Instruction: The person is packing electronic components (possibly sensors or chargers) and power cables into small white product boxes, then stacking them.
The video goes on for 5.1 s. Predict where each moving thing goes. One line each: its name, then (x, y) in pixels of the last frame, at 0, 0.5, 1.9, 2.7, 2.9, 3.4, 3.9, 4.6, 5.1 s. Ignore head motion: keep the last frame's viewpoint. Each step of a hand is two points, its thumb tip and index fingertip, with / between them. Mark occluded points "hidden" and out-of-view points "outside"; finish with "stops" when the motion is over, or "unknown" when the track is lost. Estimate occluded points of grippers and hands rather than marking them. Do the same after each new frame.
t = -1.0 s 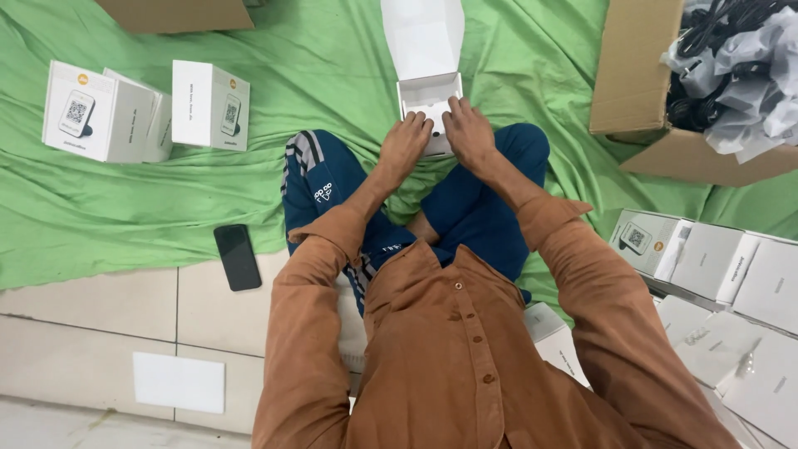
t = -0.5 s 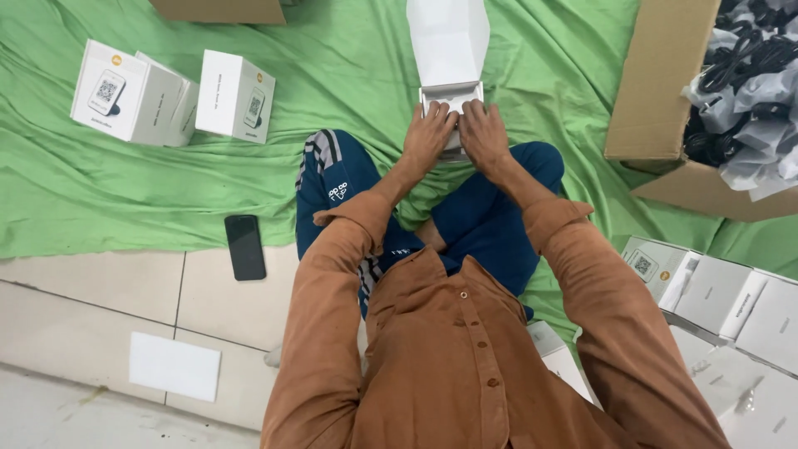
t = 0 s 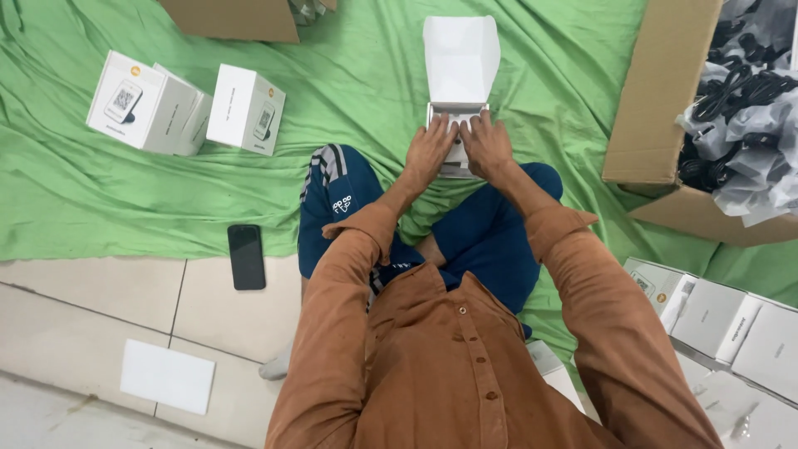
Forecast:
white product box with hinged lid: (458, 127) (458, 126) (454, 125) (449, 109) (456, 111) (453, 117) (442, 128) (445, 123) (453, 121)
left hand: (440, 152)/(454, 122) (440, 133)/(449, 114) (447, 135)/(428, 90) (427, 95)/(423, 89) (428, 103)/(425, 88) (430, 106)/(427, 89) (424, 130)/(416, 104) (417, 134)/(413, 104) (421, 141)/(419, 94)
right hand: (474, 152)/(465, 120) (466, 154)/(473, 136) (465, 139)/(486, 88) (469, 111)/(479, 71) (478, 109)/(486, 75) (488, 101)/(486, 85) (479, 161)/(467, 107) (472, 161)/(469, 110) (477, 153)/(477, 97)

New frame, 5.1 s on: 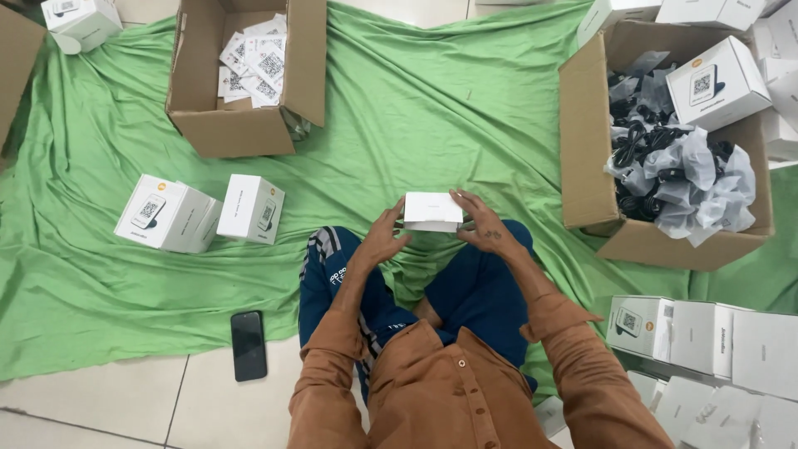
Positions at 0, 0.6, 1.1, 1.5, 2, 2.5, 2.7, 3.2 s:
white product box with hinged lid: (433, 212) (451, 213) (507, 222) (526, 243) outside outside hidden hidden
left hand: (408, 232)/(402, 195) (433, 220)/(426, 200) (394, 187)/(431, 203) (501, 255)/(487, 222) outside (664, 285)/(691, 245) (427, 242)/(420, 220) (279, 252)/(222, 231)
right hand: (457, 236)/(449, 192) (464, 237)/(471, 191) (513, 253)/(540, 211) (530, 280)/(563, 234) outside outside (764, 271)/outside (358, 294)/(364, 262)

